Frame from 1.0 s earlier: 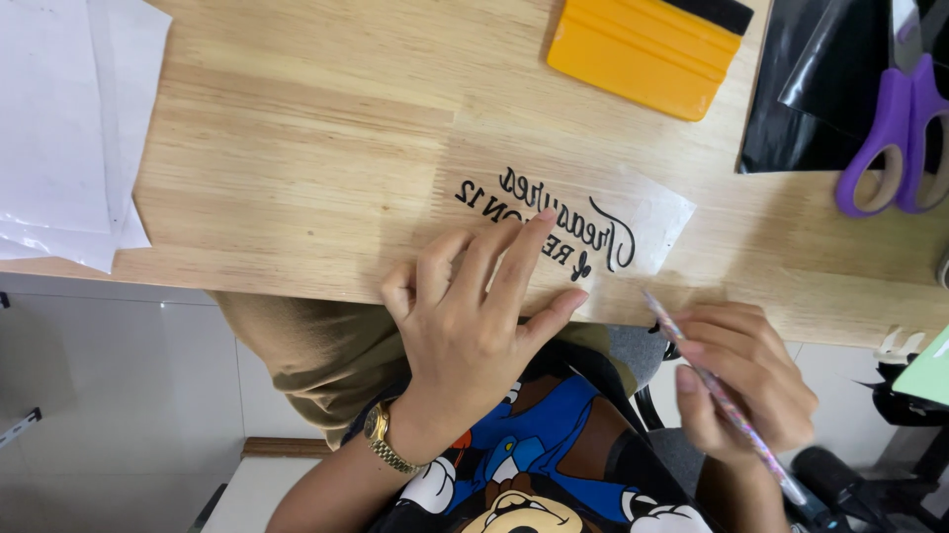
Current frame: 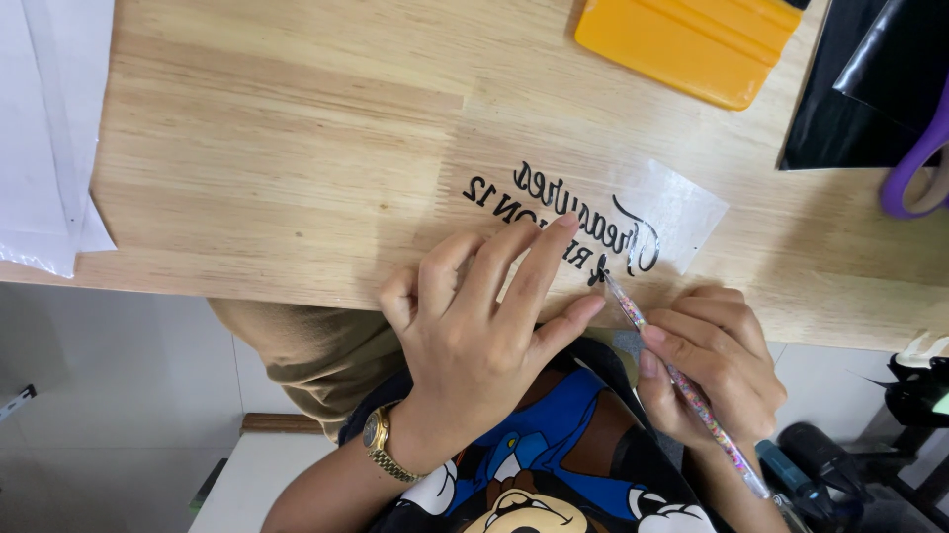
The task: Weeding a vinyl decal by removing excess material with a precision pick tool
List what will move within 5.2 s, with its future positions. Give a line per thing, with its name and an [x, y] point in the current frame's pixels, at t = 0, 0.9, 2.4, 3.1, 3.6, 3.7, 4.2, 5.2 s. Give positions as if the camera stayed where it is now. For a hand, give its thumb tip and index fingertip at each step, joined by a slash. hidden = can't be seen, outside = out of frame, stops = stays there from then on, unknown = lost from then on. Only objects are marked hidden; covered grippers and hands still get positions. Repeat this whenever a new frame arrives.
clear vinyl decal sheet with black lettering: [581, 219] [584, 217] [585, 218] [585, 221] [588, 235] stops
weeding pick pen with colorful beads: [684, 385] [667, 383] [700, 383] [752, 355] [688, 297] [686, 299] [644, 312] [671, 319]
right hand: [646, 350]/[648, 338] [637, 349]/[641, 338] [658, 349]/[661, 326] [706, 327]/[717, 321] [616, 267]/[644, 275] [617, 265]/[644, 275] [610, 293]/[616, 292] [654, 269]/[652, 320]

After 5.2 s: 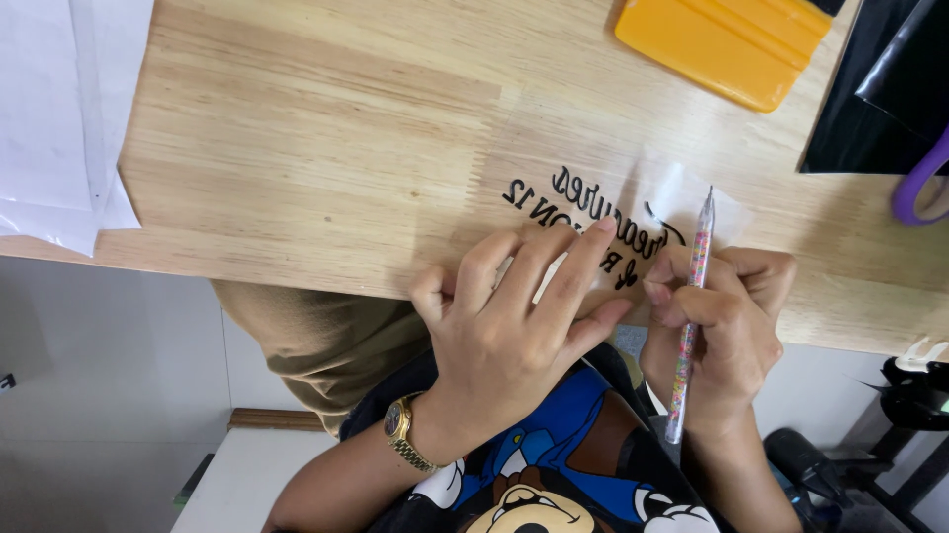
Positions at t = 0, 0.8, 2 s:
clear vinyl decal sheet with black lettering: [618, 237] [609, 226] [598, 207]
weeding pick pen with colorful beads: [691, 317] [764, 398] [732, 407]
left hand: [636, 290]/[605, 222] [639, 319]/[585, 218] [554, 250]/[572, 266]
right hand: [675, 267]/[672, 317] [721, 348]/[747, 390] [702, 366]/[703, 400]

